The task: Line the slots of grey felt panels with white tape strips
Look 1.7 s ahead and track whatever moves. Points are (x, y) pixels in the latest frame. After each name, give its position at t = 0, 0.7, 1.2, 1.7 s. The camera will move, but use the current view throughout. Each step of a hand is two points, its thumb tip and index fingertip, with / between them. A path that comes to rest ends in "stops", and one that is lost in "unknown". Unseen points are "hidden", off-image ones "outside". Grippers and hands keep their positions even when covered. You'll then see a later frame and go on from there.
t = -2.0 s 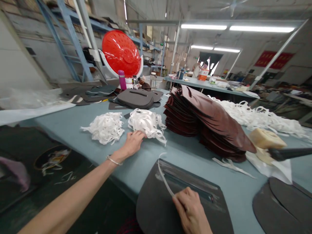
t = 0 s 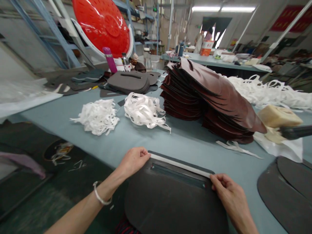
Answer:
white tape strip: (180, 165) (175, 164) (174, 163) (176, 160)
left hand: (150, 154)/(147, 158) (151, 157)/(150, 156) (144, 168)/(160, 160) (147, 162)/(163, 155)
right hand: (211, 174)/(213, 183) (215, 176)/(214, 182) (215, 175)/(215, 181) (210, 174)/(202, 165)

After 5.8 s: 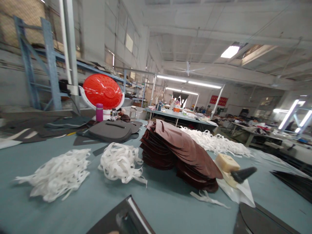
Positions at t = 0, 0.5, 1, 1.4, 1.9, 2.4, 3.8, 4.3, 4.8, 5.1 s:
grey felt panel with slot: hidden outside outside (138, 231) stops
white tape strip: hidden hidden (137, 179) (138, 178) (163, 195) (163, 226) (147, 166) stops
narrow white tape strip: hidden hidden hidden hidden hidden hidden (103, 208) (137, 215) outside outside

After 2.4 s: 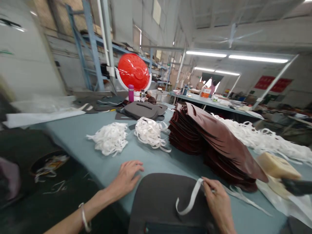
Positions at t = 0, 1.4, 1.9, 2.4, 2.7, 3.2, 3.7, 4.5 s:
white tape strip: (191, 203) (175, 147) stops
narrow white tape strip: hidden (140, 171) (167, 186) (170, 205) (164, 211) (165, 215) stops
right hand: (204, 181)/(201, 179) (156, 179)/(156, 177) unknown

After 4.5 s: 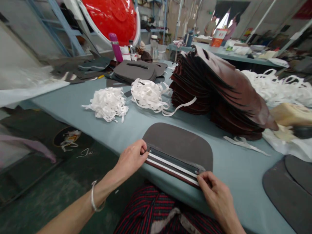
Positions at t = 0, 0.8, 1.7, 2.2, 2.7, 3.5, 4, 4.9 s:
narrow white tape strip: (172, 164) (172, 164) (161, 150) (162, 151) (180, 165) (172, 160) stops
left hand: (146, 152)/(146, 153) (145, 169)/(160, 159) (152, 139)/(147, 129) (151, 144)/(151, 137) (151, 149)/(156, 144) (153, 151)/(156, 145) (179, 167)/(180, 166) (178, 166)/(178, 167)
right hand: (199, 177)/(200, 183) (201, 178)/(201, 179) (169, 153)/(166, 155) (170, 152)/(170, 156) (160, 147)/(155, 146) (192, 174)/(187, 173) (187, 170)/(188, 172) (191, 172)/(195, 178)

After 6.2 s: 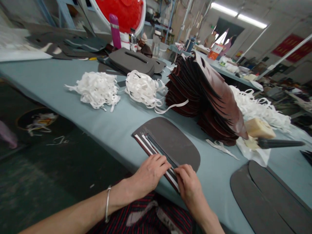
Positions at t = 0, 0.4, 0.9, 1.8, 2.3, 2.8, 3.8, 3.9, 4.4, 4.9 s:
grey felt panel with slot: (167, 149) (167, 149) (167, 149) (167, 149) (167, 149) (167, 149) (172, 149) stops
narrow white tape strip: (159, 155) (161, 155) (161, 156) (163, 157) (163, 160) (163, 158) (162, 155) (163, 154) (162, 153) (161, 155)
left hand: (164, 171)/(171, 170) (169, 176)/(177, 173) (150, 152)/(156, 149) (140, 146)/(148, 141) (141, 146)/(149, 141) (159, 162)/(166, 159) (162, 175)/(168, 173) (162, 175)/(169, 174) (162, 176)/(170, 173) (145, 144)/(153, 139)
right hand: (179, 175)/(174, 174) (183, 179)/(175, 173) (179, 172)/(174, 168) (153, 155)/(152, 150) (175, 180)/(172, 178) (175, 171)/(170, 170) (178, 181)/(176, 177) (178, 182)/(176, 175) (176, 181)/(171, 176) (174, 181)/(169, 179)

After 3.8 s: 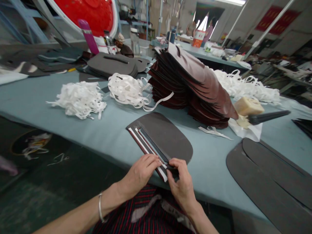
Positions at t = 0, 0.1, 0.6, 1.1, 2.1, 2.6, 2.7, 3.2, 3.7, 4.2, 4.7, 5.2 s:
grey felt panel with slot: (160, 142) (160, 142) (162, 143) (162, 144) (161, 144) (165, 166) (167, 163) (159, 157) stops
narrow white tape strip: (151, 149) (151, 148) (151, 148) (150, 150) (165, 143) stops
narrow white tape strip: hidden hidden hidden hidden hidden hidden hidden (114, 125) (135, 143) (158, 161) (161, 162) (163, 151)
left hand: (157, 168)/(163, 165) (156, 168)/(163, 166) (157, 170)/(165, 164) (136, 143)/(144, 137) (146, 159)/(146, 143) (136, 134)/(138, 127) (124, 125)/(124, 119) (115, 130)/(115, 128) (98, 122)/(106, 115) (130, 142)/(134, 131) (154, 162)/(153, 168) (142, 141)/(141, 143)
right hand: (172, 170)/(169, 167) (172, 171)/(169, 165) (171, 171)/(164, 167) (169, 172)/(163, 170) (172, 163)/(170, 160) (157, 169)/(158, 159) (159, 161)/(161, 152) (124, 131)/(124, 138) unknown

